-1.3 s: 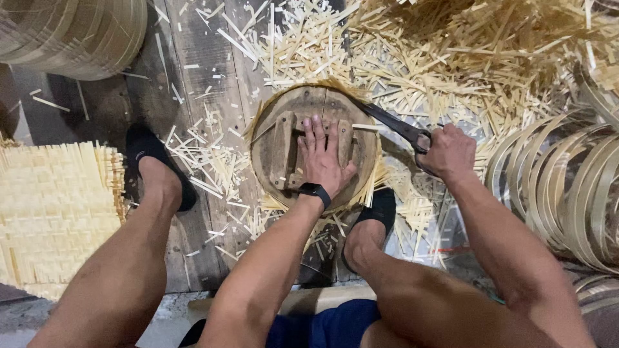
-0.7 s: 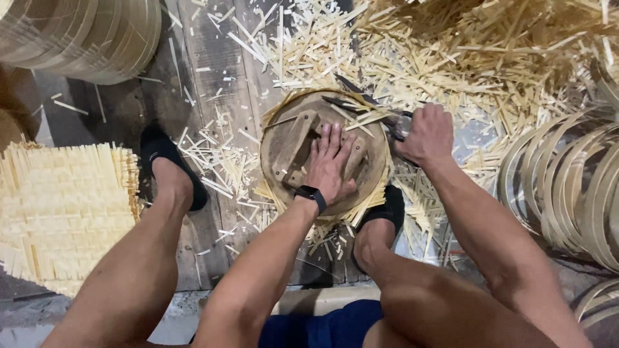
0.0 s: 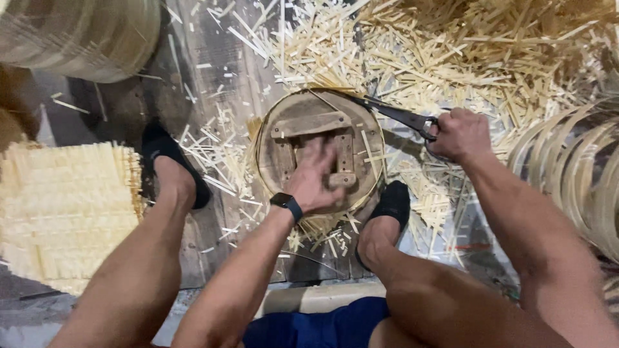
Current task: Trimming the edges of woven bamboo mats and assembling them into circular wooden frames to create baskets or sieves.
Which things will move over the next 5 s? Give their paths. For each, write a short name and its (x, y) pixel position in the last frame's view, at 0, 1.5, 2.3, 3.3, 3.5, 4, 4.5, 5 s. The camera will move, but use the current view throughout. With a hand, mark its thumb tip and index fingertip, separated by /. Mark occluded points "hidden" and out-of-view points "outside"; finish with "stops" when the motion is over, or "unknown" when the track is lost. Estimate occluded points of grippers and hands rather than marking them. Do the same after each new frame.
large black scissors: (404, 117) (405, 121) (370, 111) (368, 107) (399, 116) (401, 117) (405, 120) (406, 122)
left hand: (339, 190)/(341, 136) (336, 196)/(340, 150) (360, 184)/(337, 127) (329, 202)/(356, 157) (348, 191)/(336, 144) (362, 189)/(336, 146) (349, 200)/(344, 154) (329, 208)/(346, 169)
right hand: (426, 137)/(444, 138) (425, 139)/(445, 139) (398, 134)/(417, 127) (397, 128)/(419, 122) (423, 136)/(440, 132) stops

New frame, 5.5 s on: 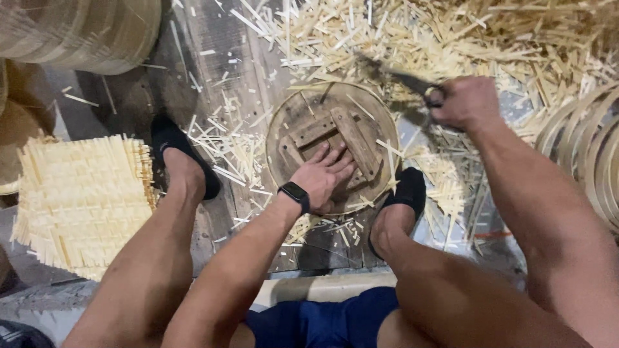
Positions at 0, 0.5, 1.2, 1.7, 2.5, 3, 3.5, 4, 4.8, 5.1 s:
large black scissors: (414, 84) (468, 93) stops
round wooden mold: (333, 148) (346, 147) (342, 144) (334, 153) (329, 121) (331, 137) (390, 134) (371, 158) hidden hidden
round woven bamboo tray: (333, 149) (346, 148) (345, 143) (335, 153) (329, 122) (332, 140) (366, 101) (270, 86) (327, 129) (326, 125)
left hand: (330, 206)/(352, 164) (376, 75)/(363, 81) (296, 88)/(290, 100) (275, 122)/(271, 121) (308, 186)/(302, 185) (295, 170)/(296, 175) (327, 163)/(302, 126) (148, 72)/(172, 116) (380, 200)/(374, 150) (375, 202)/(374, 165)
right hand: (434, 107)/(448, 105) (403, 139)/(405, 139) (407, 158)/(407, 161) (399, 164)/(402, 156) (382, 155)/(389, 157) (358, 136)/(371, 112) (459, 101)/(405, 92) (414, 141)/(384, 132) (390, 181)/(401, 197) (504, 134)/(470, 125)

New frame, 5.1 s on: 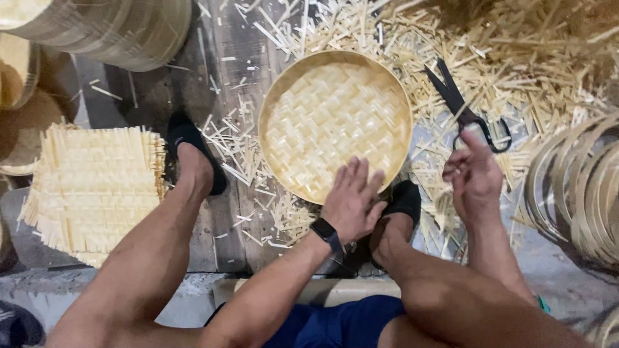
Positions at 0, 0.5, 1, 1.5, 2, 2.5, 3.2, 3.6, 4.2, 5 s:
round woven bamboo tray: (335, 127) (249, 35) outside outside outside outside outside stops
square woven bamboo mat: (97, 189) (97, 189) (97, 189) (97, 189) (97, 189) (97, 189) (97, 189) (100, 208) (74, 207) (3, 232)
left hand: (375, 205)/(376, 170) (236, 107)/(248, 105) (15, 28)/outside (19, 20)/outside (29, 31)/(26, 3) (19, 16)/outside (51, 79)/(33, 43) (176, 223)/(138, 218) (60, 223)/(56, 226) outside
right hand: (494, 144)/(464, 136) (393, 190)/(393, 187) (396, 186)/(398, 182) (396, 185)/(400, 183) (397, 185)/(400, 182) (399, 184)/(402, 181) (406, 179)/(407, 176) (414, 172)/(408, 174) stops

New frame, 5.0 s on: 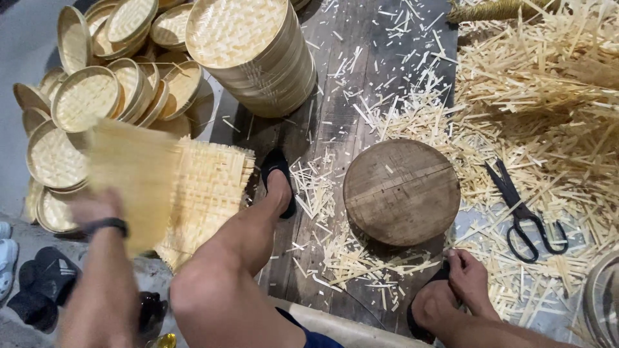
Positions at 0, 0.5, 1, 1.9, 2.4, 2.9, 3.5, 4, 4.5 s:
square woven bamboo mat: (131, 184) (275, 96) (392, 191) (433, 211) (396, 198) (392, 187) (402, 198) stops
thin bamboo hoop: hidden hidden hidden hidden hidden outside outside (461, 157) (417, 180)
left hand: (114, 186)/(103, 196) (189, 94)/(182, 107) (339, 193)/(332, 193) (405, 246)/(408, 243) (344, 196)/(334, 192) (347, 186)/(335, 171) (413, 132)/(405, 126) (360, 131)/(375, 136) (342, 154)/(350, 163)
right hand: (452, 253)/(448, 252) (503, 203)/(497, 184) (450, 214)/(475, 209) (386, 224)/(392, 204) (396, 222)/(400, 196) outside outside (612, 166)/outside (513, 175)/(508, 175)

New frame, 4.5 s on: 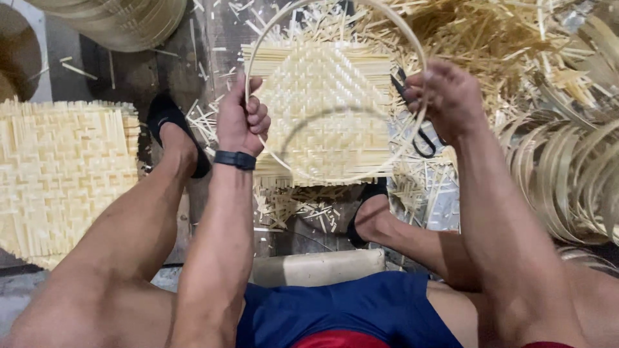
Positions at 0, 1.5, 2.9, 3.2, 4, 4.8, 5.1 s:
square woven bamboo mat: (319, 111) (319, 111) (317, 107) (315, 111) (308, 114) (312, 112) (325, 98)
thin bamboo hoop: (336, 89) (311, 115) (317, 109) (315, 114) (308, 115) (312, 113) (325, 104)
left hand: (239, 74)/(253, 84) (253, 132)/(247, 123) (310, 43)/(306, 46) (306, 43)/(299, 56) (226, 81)/(223, 85) (235, 92)/(251, 94) (232, 58)/(267, 76)
right hand: (428, 62)/(421, 63) (368, 106)/(372, 102) (320, 37)/(328, 18) (322, 41)/(337, 60) (434, 52)/(437, 64) (382, 89)/(361, 97) (413, 70)/(388, 78)

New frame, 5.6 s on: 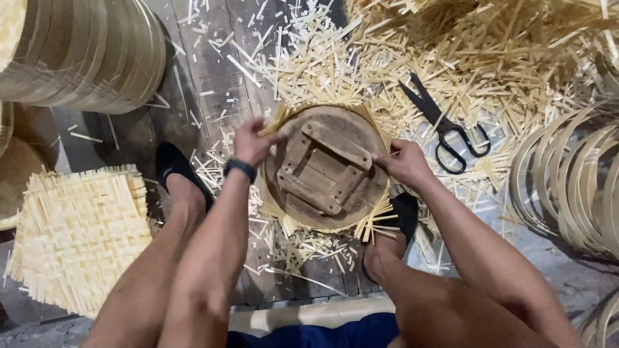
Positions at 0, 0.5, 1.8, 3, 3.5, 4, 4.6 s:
large black scissors: (444, 125) (444, 125) (442, 145) (394, 116) (387, 115) (382, 110) (383, 109)
round wooden mold: (325, 167) (328, 171) (322, 149) (329, 151) (329, 149) (327, 149) (324, 152)
square woven bamboo mat: (325, 169) (328, 173) (321, 152) (328, 153) (328, 151) (326, 151) (323, 154)
thin bamboo hoop: (325, 169) (328, 173) (321, 152) (328, 153) (328, 151) (326, 151) (323, 154)
left hand: (282, 134)/(266, 121) (305, 125)/(289, 106) (363, 156)/(336, 118) (354, 182)/(358, 131) (349, 187)/(364, 142) (372, 168)/(337, 133) (357, 188)/(340, 142)
right hand: (375, 156)/(388, 156) (376, 158)/(387, 159) (437, 167)/(454, 162) (407, 137)/(422, 118) (404, 136)/(425, 114) (399, 134)/(425, 118) (410, 133)/(420, 115)

